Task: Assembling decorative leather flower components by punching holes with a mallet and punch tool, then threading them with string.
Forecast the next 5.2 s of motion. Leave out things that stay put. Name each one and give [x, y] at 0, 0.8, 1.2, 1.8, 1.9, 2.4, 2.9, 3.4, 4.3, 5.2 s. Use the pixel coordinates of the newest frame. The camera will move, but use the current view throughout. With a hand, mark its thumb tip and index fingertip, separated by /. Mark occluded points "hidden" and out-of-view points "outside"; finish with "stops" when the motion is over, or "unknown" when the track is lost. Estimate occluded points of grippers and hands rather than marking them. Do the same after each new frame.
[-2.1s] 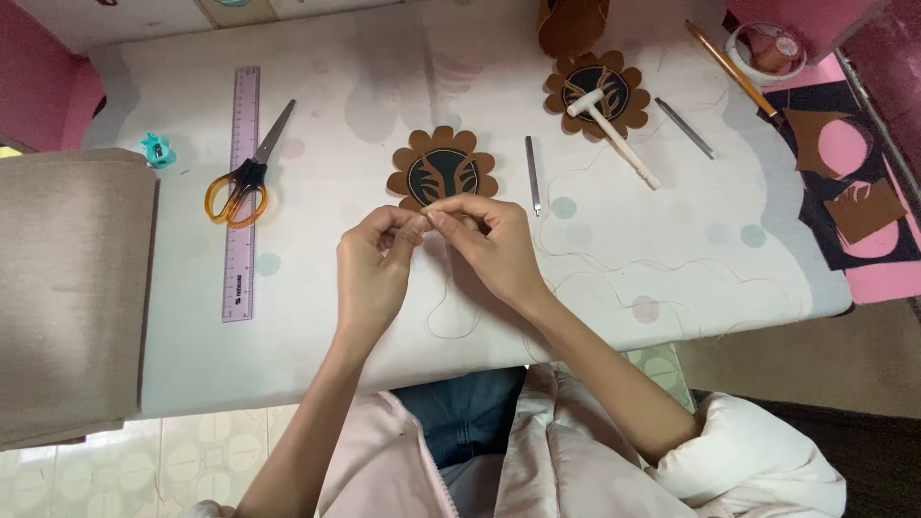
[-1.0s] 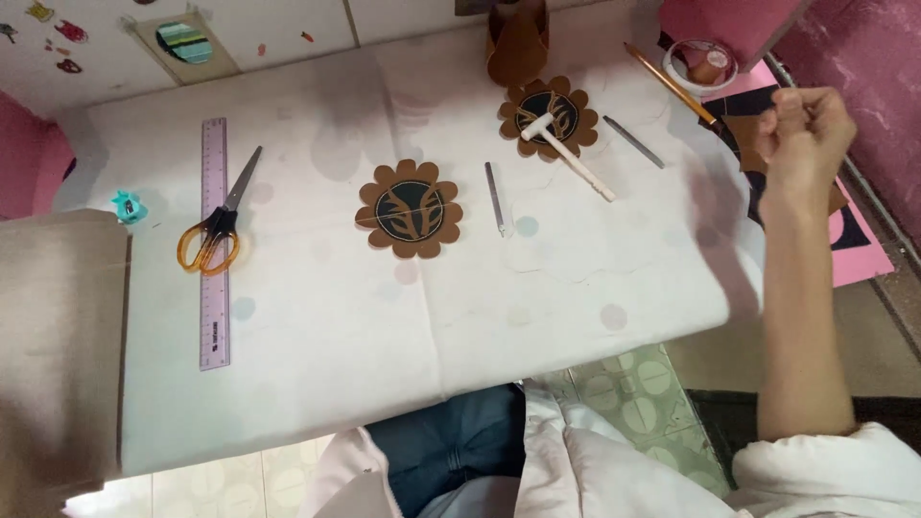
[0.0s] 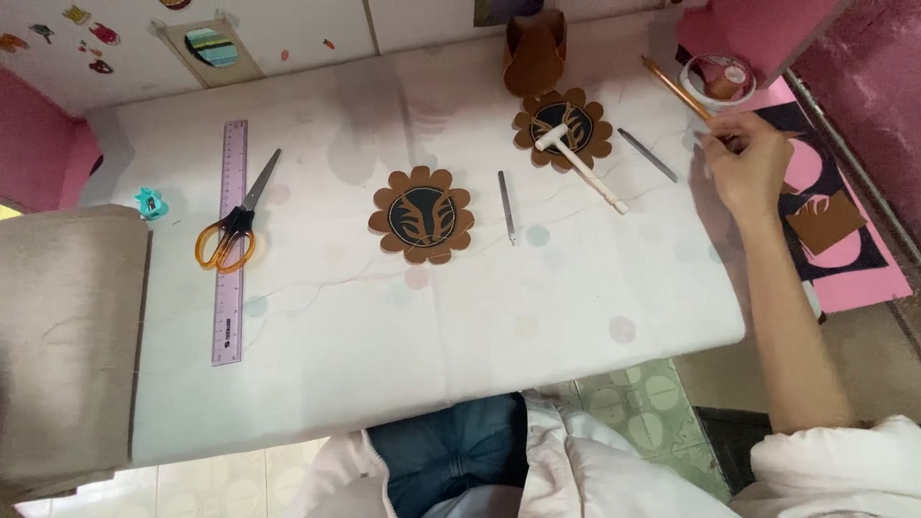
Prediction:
orange-handled scissors: [240, 219] [237, 223] [318, 140] [654, 120] [670, 124] [701, 135] [471, 119] [350, 144] [282, 170] [282, 170]
thin tan thread: [396, 270] [440, 270] [473, 266] [519, 234] [520, 234] [538, 223] [534, 224] [497, 245] [425, 260] [431, 247]
left hand: [58, 262]/[63, 259] [232, 248]/[205, 259] [313, 183]/[294, 199] [656, 135]/[630, 177] [674, 128]/[647, 178] [700, 154]/[680, 172] [449, 132]/[428, 135] [337, 153]/[340, 138] [406, 252]/[410, 258] [416, 245]/[431, 247]
right hand: [705, 138]/[709, 124] [680, 107]/[710, 145] [705, 122]/[703, 125] [725, 117]/[725, 123] [738, 111]/[730, 120] [729, 132]/[713, 139] [740, 119]/[743, 116] [724, 87]/[637, 103] [430, 261]/[419, 253] [432, 257]/[432, 260]

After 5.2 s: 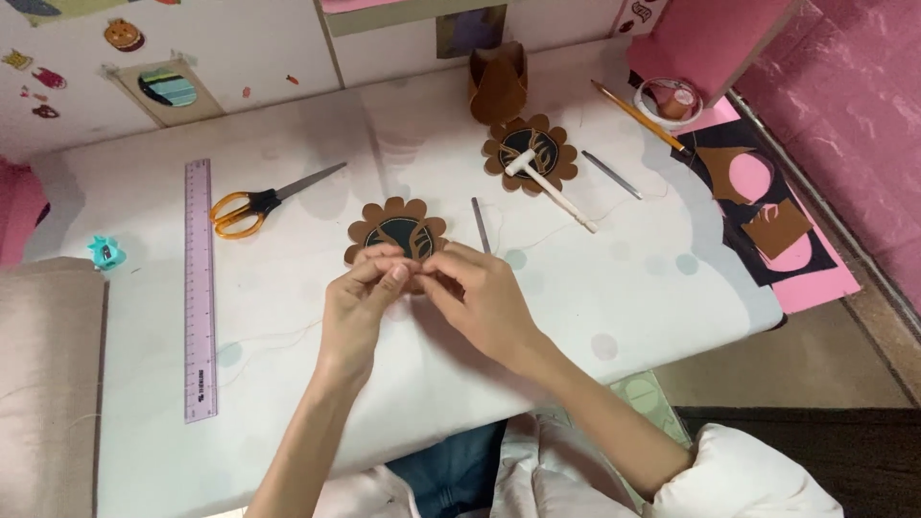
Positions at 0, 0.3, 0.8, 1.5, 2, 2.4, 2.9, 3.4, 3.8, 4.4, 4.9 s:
thin tan thread: [416, 268] [428, 275] [426, 286] [428, 290] [430, 282] [439, 275] [426, 285] [424, 285] [431, 284] [422, 288] [429, 281]
left hand: [403, 266]/[418, 267] [419, 268]/[429, 273] [404, 274]/[428, 296] [413, 285]/[432, 304] [423, 291]/[433, 283] [422, 284]/[428, 279] [412, 270]/[422, 280] [414, 277]/[428, 293] [423, 284]/[434, 301] [417, 287]/[420, 302] [419, 289]/[426, 280]
right hand: [420, 277]/[420, 280] [433, 278]/[428, 280] [429, 286]/[426, 288] [433, 292]/[435, 294] [428, 277]/[426, 275] [441, 262]/[438, 264] [422, 294]/[418, 295] [431, 289]/[416, 288] [430, 283]/[427, 287] [442, 280]/[429, 295] [433, 280]/[435, 281]

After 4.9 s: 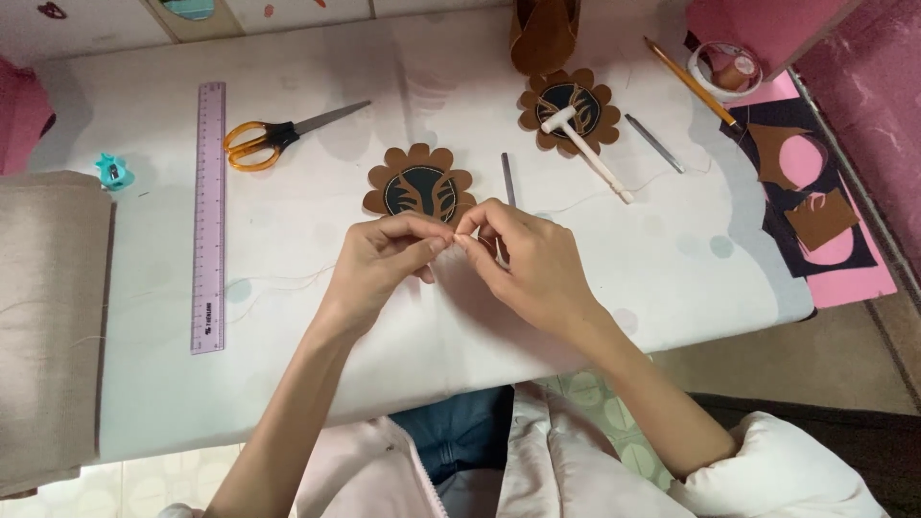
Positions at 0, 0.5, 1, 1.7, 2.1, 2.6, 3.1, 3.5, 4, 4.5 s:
left hand: [444, 245]/[452, 237] [444, 242]/[447, 236] [449, 245]/[457, 226] [443, 237]/[456, 229] [445, 238]/[455, 231] [443, 239]/[451, 230] [426, 225]/[449, 230] [447, 239]/[454, 230] [429, 230]/[436, 232] [399, 221]/[407, 216]

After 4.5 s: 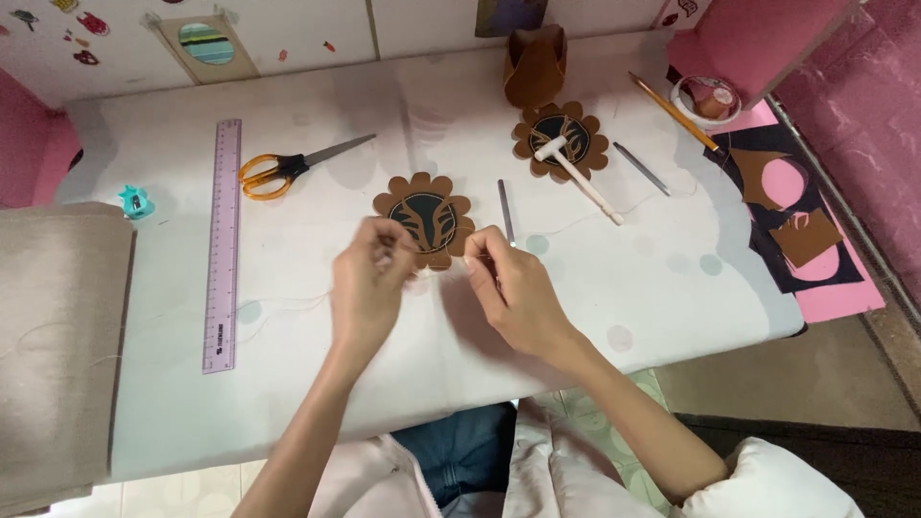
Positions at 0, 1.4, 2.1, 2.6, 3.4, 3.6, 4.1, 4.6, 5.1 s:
orange-handled scissors: [294, 165] [294, 165] [294, 165] [293, 168] [430, 299] [433, 298] [425, 295] [266, 174] [256, 178]
thin tan thread: [443, 262] [458, 263] [423, 273] [399, 275] [414, 278] stops
left hand: [399, 246]/[407, 241] [456, 268]/[457, 269] [382, 212]/[390, 202] [271, 204]/[263, 196] [424, 349]/[423, 332] [428, 343]/[428, 331] [426, 332]/[429, 326] [264, 205]/[244, 205] [252, 254]/[258, 241]
right hand: [472, 257]/[472, 268] [457, 257]/[451, 266] [454, 259]/[465, 282] [461, 258]/[455, 270] [488, 240]/[475, 243] [490, 242]/[479, 248] [488, 237]/[477, 244] [493, 244]/[482, 252] [593, 199]/[589, 193]

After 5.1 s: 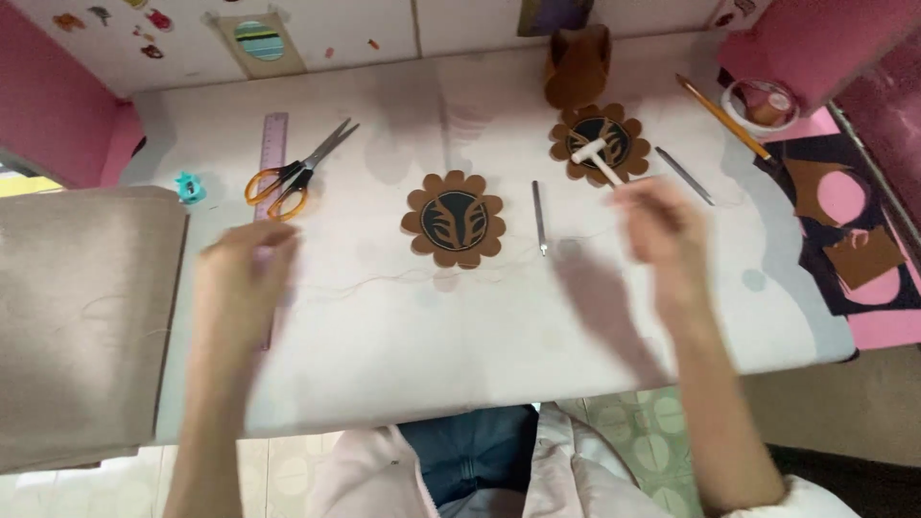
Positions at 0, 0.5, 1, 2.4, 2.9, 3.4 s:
thin tan thread: [432, 273] [433, 283] [437, 274] hidden hidden [457, 310]
left hand: [284, 245]/[291, 233] outside outside unknown
right hand: [624, 207]/[619, 201] [798, 177]/[794, 182] [785, 185]/[774, 178] unknown

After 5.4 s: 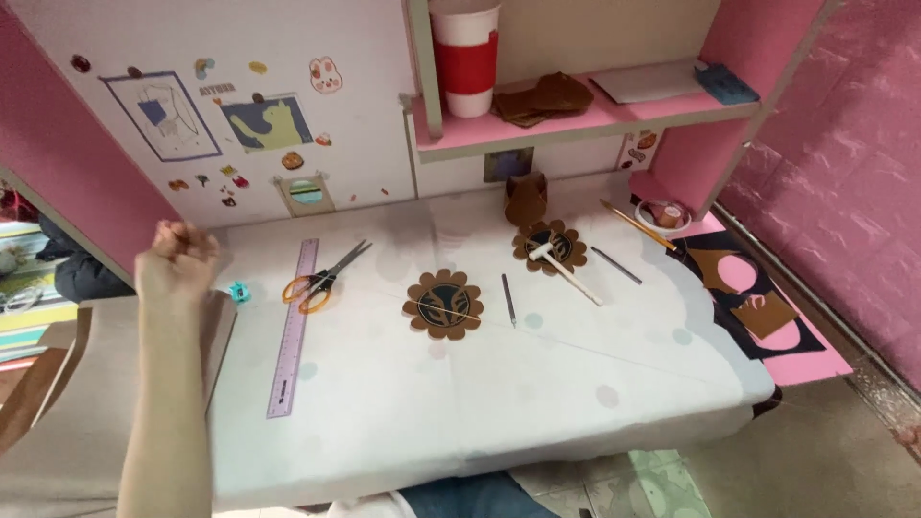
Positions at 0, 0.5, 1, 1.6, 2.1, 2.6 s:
thin tan thread: [489, 324] [439, 382] [413, 412] [410, 406] [404, 409] [401, 408]
left hand: [173, 236]/[161, 231] [82, 227]/[59, 218] [58, 201]/[57, 202] [363, 251]/[362, 266] [418, 304]/[394, 303] [421, 305]/[390, 294]

